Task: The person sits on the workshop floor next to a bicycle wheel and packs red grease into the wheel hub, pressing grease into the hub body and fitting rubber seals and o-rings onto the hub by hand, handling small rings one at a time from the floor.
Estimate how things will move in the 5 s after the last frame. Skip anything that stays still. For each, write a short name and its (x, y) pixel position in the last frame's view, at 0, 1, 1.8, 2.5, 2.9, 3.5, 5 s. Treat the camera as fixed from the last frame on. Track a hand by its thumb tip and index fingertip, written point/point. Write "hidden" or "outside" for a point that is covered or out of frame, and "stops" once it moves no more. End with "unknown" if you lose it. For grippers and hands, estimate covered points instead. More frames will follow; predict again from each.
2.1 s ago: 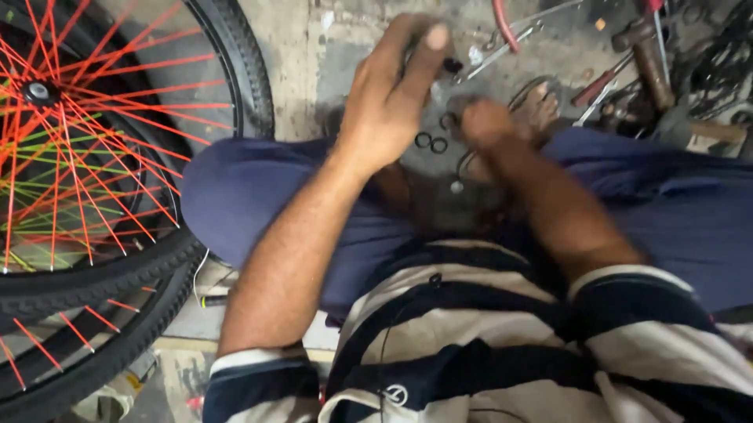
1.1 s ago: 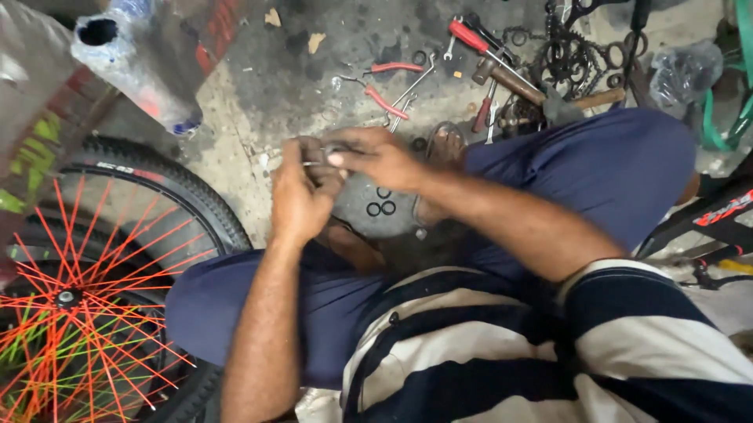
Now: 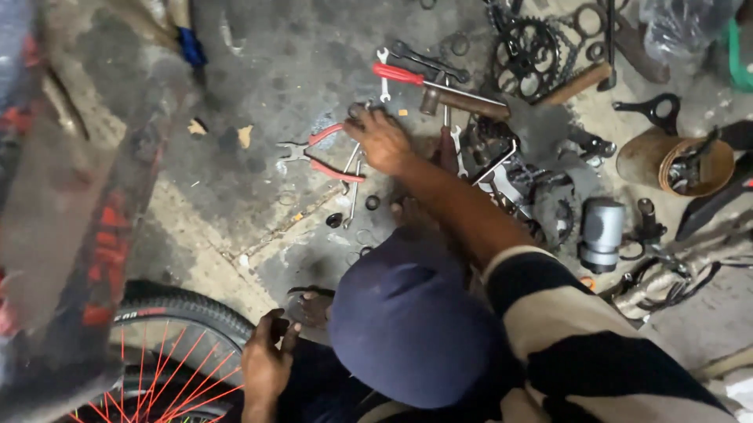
black metal bearing cup: (280, 330) (262, 324) (304, 311) (393, 184) (287, 279) (297, 317) (303, 341)
left hand: (296, 325)/(279, 311) (285, 308)/(274, 296) (321, 308)/(308, 295) (395, 193)/(383, 160) (277, 273)/(282, 261) (305, 319)/(280, 291) (304, 326)/(307, 285)
right hand: (361, 137)/(335, 114) (526, 90)/(534, 82) (459, 148)/(458, 135) (471, 177)/(464, 165) (536, 238)/(541, 226) (672, 186)/(690, 178) (393, 242)/(379, 225)

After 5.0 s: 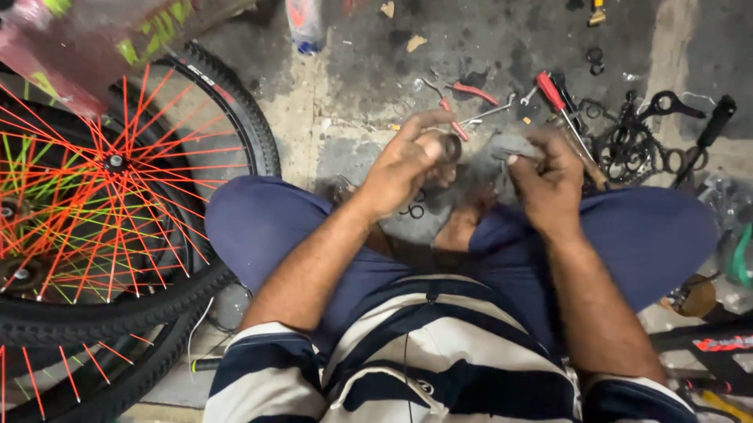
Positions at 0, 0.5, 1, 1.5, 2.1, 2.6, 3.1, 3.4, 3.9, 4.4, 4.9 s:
black metal bearing cup: (446, 147) (454, 172) (435, 153) (436, 175) (410, 177) (398, 177) (398, 177) hidden hidden hidden hidden
black metal bearing cup: (456, 165) (456, 165) (456, 165) hidden hidden (461, 164) (450, 161) (461, 124) (370, 139) hidden hidden
grey cloth rag: (488, 170) (474, 190) (481, 183) (446, 191) (571, 131) (572, 146) (568, 130) (534, 103) (462, 142) (469, 166) (465, 174)
left hand: (433, 150)/(451, 128) (454, 179)/(464, 158) (429, 142)/(447, 141) (437, 146)/(440, 143) (413, 157)/(409, 153) (457, 171)/(464, 161) (466, 161)/(460, 145) (453, 123)/(455, 115) (395, 135)/(383, 128) (454, 128)/(468, 118) (462, 130)/(472, 136)
right hand: (512, 160)/(516, 138) (470, 195)/(464, 180) (501, 161)/(519, 145) (454, 181)/(445, 162) (655, 106)/(642, 110) (668, 159)/(662, 156) (669, 117)/(674, 107) (558, 105)/(555, 96) (513, 115)/(519, 99) (489, 141)/(484, 130) (480, 169)/(469, 162)

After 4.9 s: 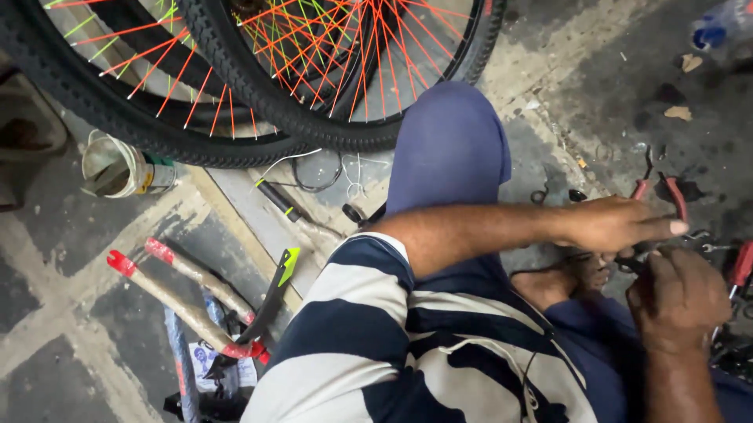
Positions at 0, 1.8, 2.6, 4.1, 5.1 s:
black metal bearing cup: hidden hidden (678, 256) (545, 208) (545, 208)
black metal bearing cup: hidden hidden hidden (671, 247) (734, 280)
grey cloth rag: (635, 261) hidden (632, 272) outside (691, 297)
right hand: (651, 270)/(656, 258) (673, 312)/(692, 303) (638, 282)/(653, 261) outside (711, 292)/(704, 272)

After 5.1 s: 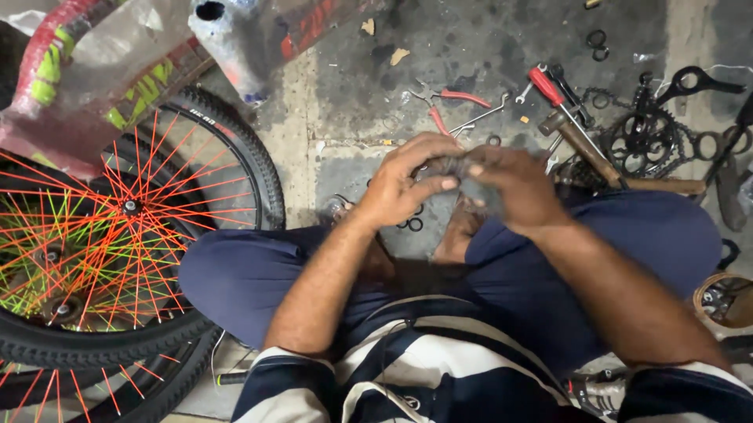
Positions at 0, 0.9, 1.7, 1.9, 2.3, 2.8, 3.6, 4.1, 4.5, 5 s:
black metal bearing cup: (445, 168) (429, 154) (432, 171) (405, 160) (408, 178) (411, 197) stops
black metal bearing cup: (493, 141) (493, 141) (493, 141) (493, 141) (493, 141) (483, 144) (457, 150) (456, 160) (449, 160) (432, 161)
grey cloth rag: (473, 182) (488, 155) (480, 188) (570, 156) (618, 156) (617, 166) (482, 159) (502, 170) (471, 168) (495, 163)
left hand: (451, 180)/(457, 149) (430, 174)/(430, 137) (436, 180)/(432, 152) (418, 164)/(411, 150) (437, 183)/(436, 170) (490, 148)/(499, 128) (450, 141)/(464, 133) (453, 178)/(456, 140) (447, 178)/(453, 147) (428, 173)/(436, 145)
right hand: (475, 168)/(462, 158) (495, 149)/(477, 142) (473, 173)/(470, 161) (596, 112)/(585, 110) (685, 119)/(664, 114) (663, 117)/(637, 112) (490, 172)/(468, 150) (515, 155)/(499, 139) (478, 187)/(464, 168) (512, 163)/(500, 147)

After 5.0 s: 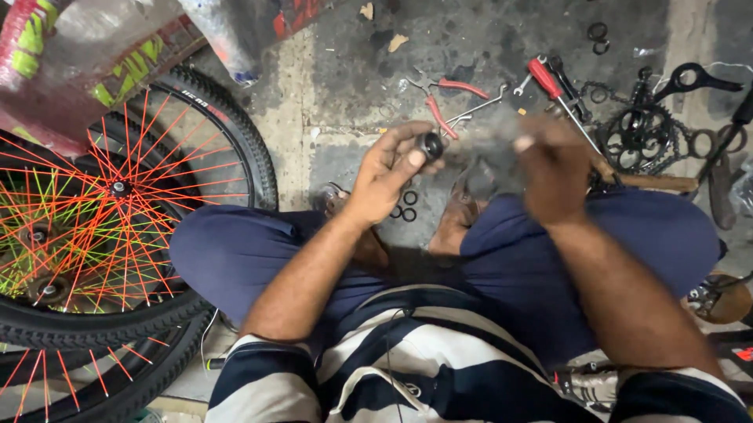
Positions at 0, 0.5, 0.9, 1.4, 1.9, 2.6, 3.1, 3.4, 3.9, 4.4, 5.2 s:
black metal bearing cup: (431, 146) (378, 144) (401, 154) (428, 138) (434, 135) (443, 132) (452, 127) (409, 182) (381, 123) hidden hidden
grey cloth rag: (494, 153) (499, 159) hidden hidden hidden hidden hidden (499, 127) stops
small jar of red grease: hidden hidden hidden hidden outside outside (722, 388) (440, 204) (400, 158) (411, 147) (416, 156)
green jar lid: hidden hidden hidden hidden outside outside (729, 409) (459, 202) (421, 175) (431, 182) (443, 189)
left hand: (427, 158)/(435, 130) (379, 150)/(375, 126) (399, 159)/(402, 140) (447, 115)/(444, 123) (456, 125)/(455, 112) (456, 131)/(456, 113) (458, 140)/(458, 119) (410, 193)/(401, 152) (382, 126)/(385, 115) (384, 112)/(399, 110) (395, 111)/(413, 113)
right hand: (512, 150)/(500, 134) (514, 116)/(526, 84) (607, 262)/(645, 253) (572, 384)/(593, 380) outside outside (665, 385)/(720, 382) (458, 218)/(459, 185) (418, 190)/(423, 161) (422, 188)/(428, 141) (453, 180)/(428, 159)

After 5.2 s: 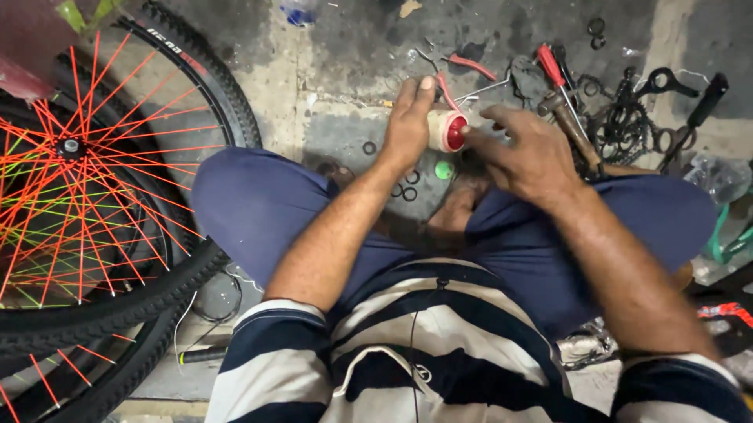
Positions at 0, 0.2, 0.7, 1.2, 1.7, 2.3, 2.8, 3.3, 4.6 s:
black metal bearing cup: hidden hidden (420, 85) (430, 91) (452, 73) (456, 88) (464, 115) (470, 107) (465, 99)
small jar of red grease: (447, 130) (452, 130) (452, 130) (487, 95) (486, 121) stops
left hand: (426, 80)/(438, 85) (435, 83)/(436, 74) (425, 86)/(423, 72) (435, 102)/(430, 76) (447, 79)/(453, 54) (447, 96)/(457, 65) (454, 131)/(469, 91) (459, 128)/(463, 86) (460, 121)/(458, 87)
right hand: (487, 158)/(470, 134) (480, 158)/(464, 131) (450, 167)/(487, 96) (469, 90)/(502, 53) (495, 76)/(497, 43) (490, 139)/(487, 109) (477, 158)/(503, 107) (482, 153)/(508, 108) (477, 151)/(514, 105)

